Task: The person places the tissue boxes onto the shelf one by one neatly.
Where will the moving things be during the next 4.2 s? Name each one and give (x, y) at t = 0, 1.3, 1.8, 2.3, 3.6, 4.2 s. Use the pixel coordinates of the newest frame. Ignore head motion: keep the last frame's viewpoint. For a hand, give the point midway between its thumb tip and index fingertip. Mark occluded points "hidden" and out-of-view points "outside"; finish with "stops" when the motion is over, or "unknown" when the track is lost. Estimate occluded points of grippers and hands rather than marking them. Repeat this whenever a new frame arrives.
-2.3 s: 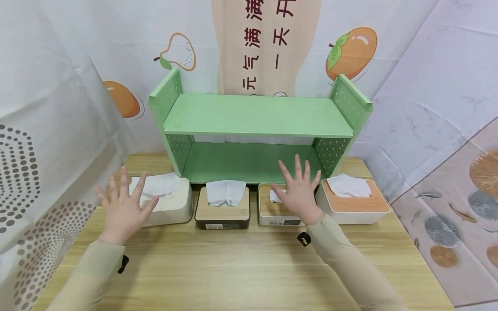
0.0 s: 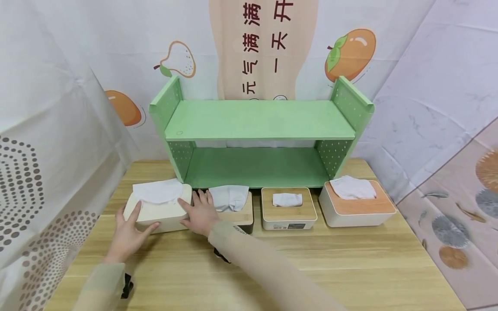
cream tissue box: (157, 207) (149, 200) (154, 190) (162, 181) (211, 135) (214, 125)
left hand: (142, 214) (131, 210) (135, 201) (141, 193) (182, 145) (187, 131)
right hand: (174, 212) (166, 207) (175, 199) (185, 192) (235, 148) (237, 133)

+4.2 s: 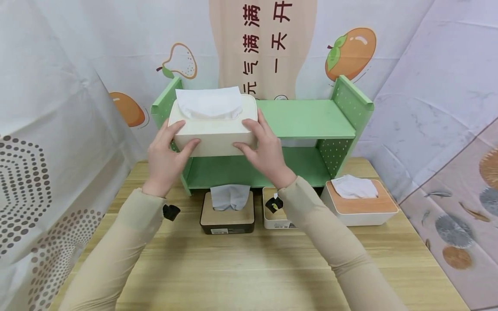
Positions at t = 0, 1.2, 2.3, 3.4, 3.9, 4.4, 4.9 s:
cream tissue box: (214, 124) (215, 109) (215, 102) stops
left hand: (188, 131) (190, 104) (192, 96) (200, 94) (205, 131) (210, 161) (208, 184)
right hand: (237, 133) (233, 107) (232, 97) (238, 94) (248, 129) (246, 164) (248, 188)

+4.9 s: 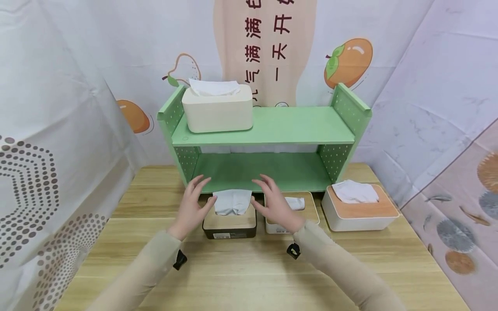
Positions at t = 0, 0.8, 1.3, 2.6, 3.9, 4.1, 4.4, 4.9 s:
black tissue box with wooden lid: (230, 217) (230, 216) (230, 216) (226, 210) (241, 191) (246, 183) (257, 170) (276, 148)
left hand: (210, 188) (212, 209) (216, 214) (213, 216) (223, 200) (226, 192) (234, 182) (251, 158)
right hand: (250, 192) (243, 214) (239, 219) (235, 215) (253, 198) (259, 192) (272, 180) (292, 157)

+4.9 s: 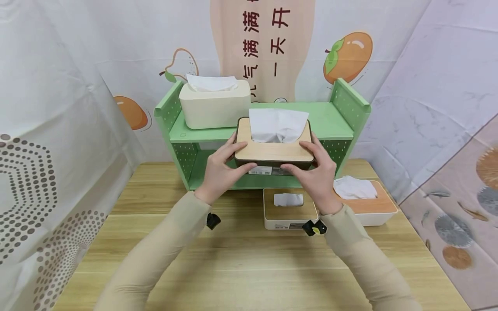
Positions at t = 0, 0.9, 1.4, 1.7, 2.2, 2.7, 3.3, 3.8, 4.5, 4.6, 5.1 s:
black tissue box with wooden lid: (274, 144) (287, 129) (290, 122) (289, 119) (288, 113) (289, 109) stops
left hand: (249, 155) (266, 135) (270, 124) (271, 119) (271, 113) (269, 108) (269, 105) (271, 102) (269, 107) (268, 108) (264, 122)
right hand: (290, 154) (303, 136) (305, 125) (305, 121) (304, 113) (305, 109) (307, 106) (310, 106) (314, 111) (313, 112) (308, 127)

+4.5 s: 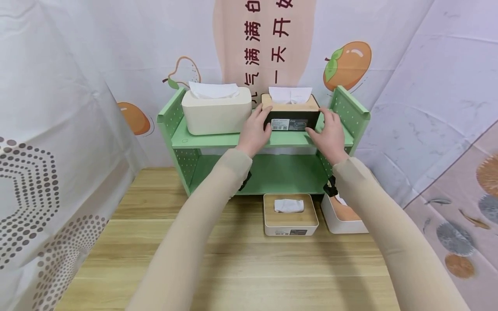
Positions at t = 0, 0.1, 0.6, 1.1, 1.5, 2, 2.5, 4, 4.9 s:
left hand: (270, 113) (269, 115) (264, 128) (260, 142) (259, 160) (252, 182) (257, 198) (275, 219) (274, 219)
right hand: (313, 117) (313, 118) (308, 133) (308, 152) (306, 170) (304, 192) (305, 206) (298, 220) (300, 219)

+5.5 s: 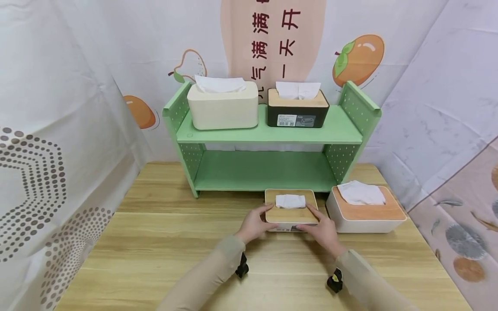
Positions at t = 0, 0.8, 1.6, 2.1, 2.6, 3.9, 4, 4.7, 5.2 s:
small white tissue box with bamboo lid: (291, 210) (282, 201) (253, 191) (240, 191) (233, 190) (226, 177) stops
left hand: (276, 216) (265, 208) (235, 199) (221, 199) (216, 199) (209, 183) (209, 182) (211, 190) (215, 201)
right hand: (302, 216) (294, 209) (265, 198) (252, 198) (245, 197) (237, 181) (237, 181) (238, 191) (238, 200)

